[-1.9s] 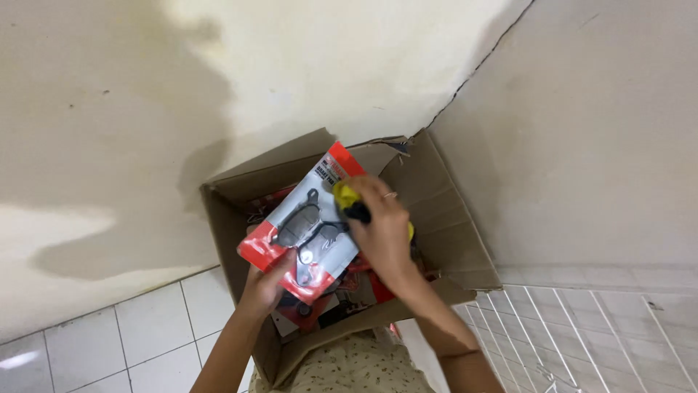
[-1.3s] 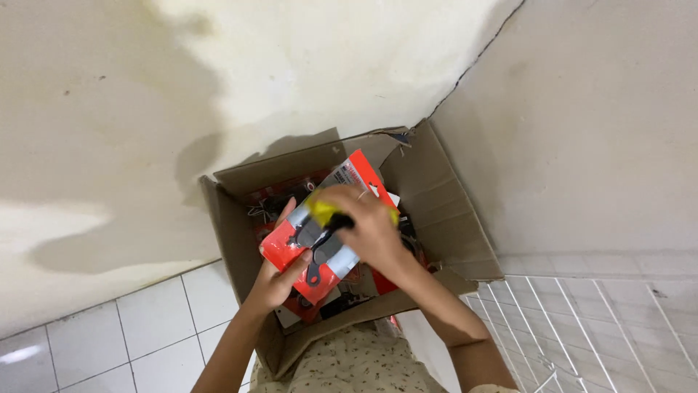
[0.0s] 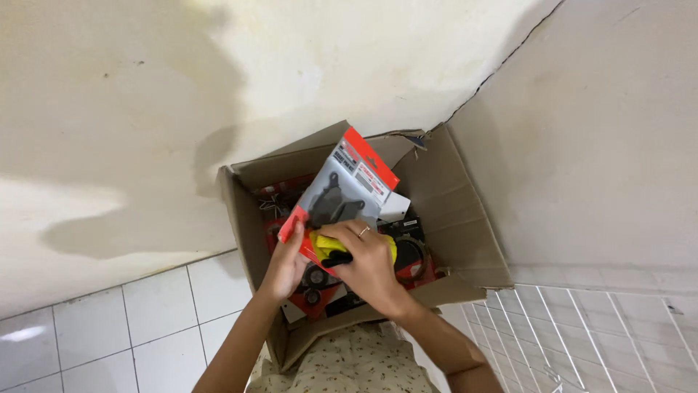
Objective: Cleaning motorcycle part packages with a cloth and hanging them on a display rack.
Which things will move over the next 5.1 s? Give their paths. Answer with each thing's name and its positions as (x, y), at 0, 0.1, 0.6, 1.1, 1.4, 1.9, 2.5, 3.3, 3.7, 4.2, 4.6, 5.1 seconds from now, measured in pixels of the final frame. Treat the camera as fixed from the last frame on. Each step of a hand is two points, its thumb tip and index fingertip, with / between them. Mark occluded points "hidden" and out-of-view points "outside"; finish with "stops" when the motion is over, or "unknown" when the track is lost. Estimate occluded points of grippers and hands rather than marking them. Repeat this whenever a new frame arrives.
red and silver brake pad package: (339, 200) (338, 198) (315, 195) (325, 202) (322, 205) (330, 212) (333, 222) (339, 251) (336, 258) (340, 247) (337, 249) (327, 199)
yellow and black cloth: (338, 249) (328, 260) (360, 236) (337, 274) (381, 226) (379, 234) (371, 228) (366, 217) (354, 229) (347, 233) (349, 231) (318, 258)
left hand: (296, 225)/(316, 213) (294, 224)/(307, 207) (258, 218)/(263, 190) (270, 220)/(274, 196) (266, 220)/(271, 196) (277, 222)/(284, 201) (292, 228)/(301, 209) (324, 250)/(324, 219) (332, 259)/(329, 223) (331, 258)/(331, 229) (317, 263)/(325, 224) (282, 220)/(286, 198)
right hand: (331, 262)/(322, 237) (324, 269)/(315, 245) (360, 249)/(359, 226) (347, 272)/(336, 247) (374, 236)/(381, 211) (376, 232)/(389, 197) (363, 225)/(376, 198) (354, 229)/(350, 223) (344, 244)/(338, 236) (325, 259)/(322, 255) (339, 255)/(319, 241) (315, 267)/(321, 247)

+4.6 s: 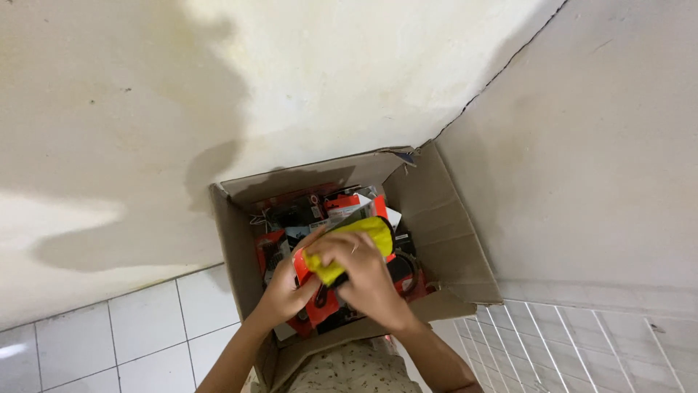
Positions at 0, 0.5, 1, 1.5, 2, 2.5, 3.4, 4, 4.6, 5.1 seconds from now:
red and silver brake pad package: (338, 263) (328, 213) (341, 213) (339, 219) (341, 219) (336, 231) (346, 273) (346, 272) (340, 271) (328, 265)
yellow and black cloth: (351, 246) (319, 272) (338, 271) (344, 253) (370, 251) (395, 244) (387, 240) (376, 227) (367, 214) (347, 244)
left hand: (318, 277)/(326, 238) (284, 235)/(287, 212) (298, 240)/(302, 222) (301, 243)/(303, 226) (296, 249)/(296, 231) (297, 260)/(298, 248) (336, 273)/(341, 260) (335, 275)/(339, 270) (330, 270)/(331, 270) (322, 272)/(319, 274)
right hand: (341, 270)/(321, 255) (316, 281)/(323, 261) (325, 274)/(343, 259) (332, 257)/(349, 242) (358, 250)/(381, 244) (388, 237)/(407, 229) (365, 240)/(386, 235) (360, 221)/(376, 212) (343, 222)/(356, 205) (317, 247)/(327, 233)

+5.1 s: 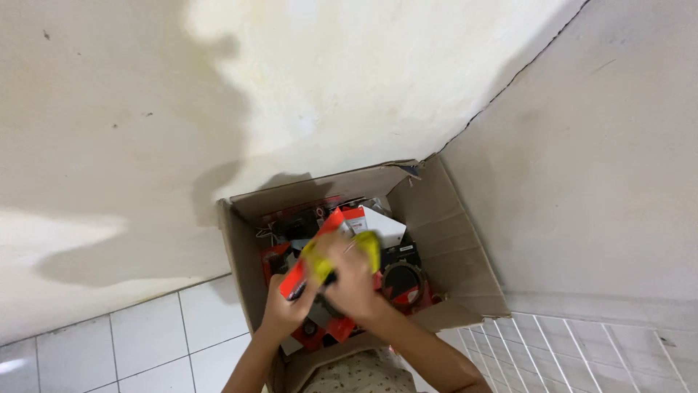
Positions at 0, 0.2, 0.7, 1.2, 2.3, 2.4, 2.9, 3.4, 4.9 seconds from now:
red and silver brake pad package: (325, 275) (326, 274) (313, 253) (317, 239) (303, 229) (309, 232) (299, 217) (289, 223) (320, 249)
yellow and black cloth: (341, 255) (358, 232) (336, 242) (303, 272) (306, 285) (316, 288) (357, 284) (353, 298) (362, 246)
left hand: (319, 282)/(317, 285) (315, 277)/(317, 266) (286, 259)/(298, 266) (268, 260)/(292, 254) (251, 250)/(269, 232) (247, 251)/(265, 228) (231, 257)/(262, 228) (303, 262)/(298, 245) (319, 281)/(313, 259)
right hand: (311, 259)/(321, 245) (327, 241)/(337, 228) (338, 262)/(335, 231) (307, 283)/(300, 255) (308, 292)/(307, 272) (314, 294)/(318, 274) (351, 257)/(359, 241) (347, 269)/(351, 252) (367, 258)/(363, 226)

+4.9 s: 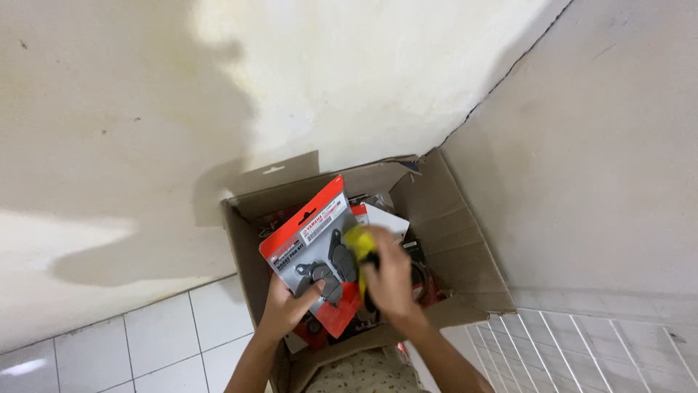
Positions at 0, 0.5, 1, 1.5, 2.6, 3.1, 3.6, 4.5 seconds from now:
red and silver brake pad package: (322, 253) (333, 268) (334, 273) (332, 273) (338, 271) (347, 284) (344, 273) (329, 255)
yellow and black cloth: (362, 249) (363, 240) (346, 258) (351, 246) (336, 269) (377, 241) (363, 243) (353, 274)
left hand: (320, 285)/(315, 263) (329, 294)/(329, 283) (330, 300)/(329, 270) (333, 299)/(331, 279) (342, 304)/(329, 266) (347, 307)/(346, 285) (344, 292)/(339, 271) (338, 280)/(331, 255)
right hand: (367, 261)/(363, 229) (367, 260)/(349, 231) (334, 277)/(312, 277) (339, 265)/(317, 265) (331, 281)/(321, 262) (373, 242)/(373, 218) (358, 247)/(358, 222) (344, 271)/(342, 238)

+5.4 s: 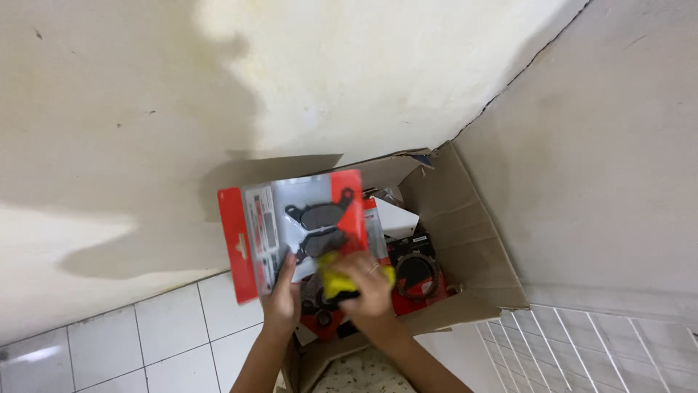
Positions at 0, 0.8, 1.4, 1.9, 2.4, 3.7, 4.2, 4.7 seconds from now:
red and silver brake pad package: (292, 230) (304, 238) (292, 231) (291, 228) (297, 225) (324, 251) (344, 260) (337, 268)
yellow and black cloth: (341, 279) (367, 256) (364, 283) (349, 287) (334, 311) (357, 262) (381, 238) (341, 235)
left hand: (289, 260)/(285, 249) (287, 263)/(288, 261) (276, 268)/(270, 254) (296, 260)/(298, 245) (291, 256)/(293, 245) (319, 272)/(306, 243) (331, 281)/(316, 244) (347, 301)/(331, 256)
right hand: (340, 282)/(335, 265) (363, 256)/(365, 233) (357, 268)/(366, 252) (345, 287)/(345, 262) (333, 315)/(333, 297) (358, 274)/(336, 258) (377, 255)/(359, 240) (346, 250)/(338, 226)

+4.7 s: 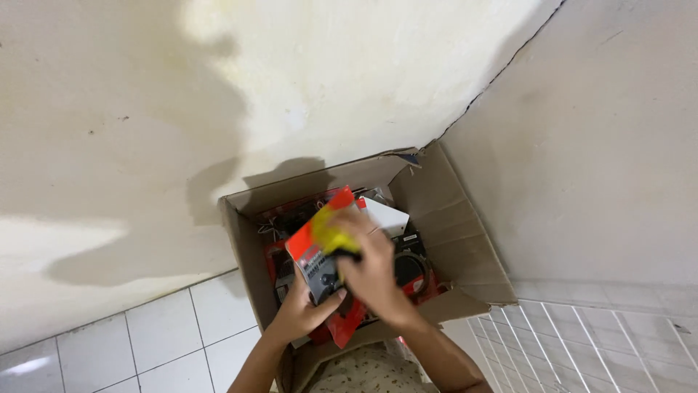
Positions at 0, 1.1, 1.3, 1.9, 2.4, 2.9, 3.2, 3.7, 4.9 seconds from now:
red and silver brake pad package: (330, 265) (328, 256) (305, 243) (307, 249) (313, 238) (299, 229) (303, 229) (298, 241) (326, 272)
yellow and black cloth: (335, 233) (347, 216) (355, 231) (355, 248) (332, 269) (342, 285) (338, 296) (361, 284) (350, 237)
left hand: (341, 298)/(324, 253) (339, 293)/(330, 269) (317, 275)/(305, 256) (310, 277)/(300, 260) (289, 267)/(308, 257) (259, 263)/(283, 235) (253, 264)/(279, 236) (239, 256)/(261, 233) (297, 264)/(303, 237)
right hand: (339, 247)/(332, 224) (348, 220)/(346, 191) (356, 240)/(354, 210) (365, 262)/(349, 238) (334, 283)/(319, 253) (345, 297)/(332, 274) (335, 302)/(329, 286) (359, 291)/(357, 271) (336, 239)/(340, 221)

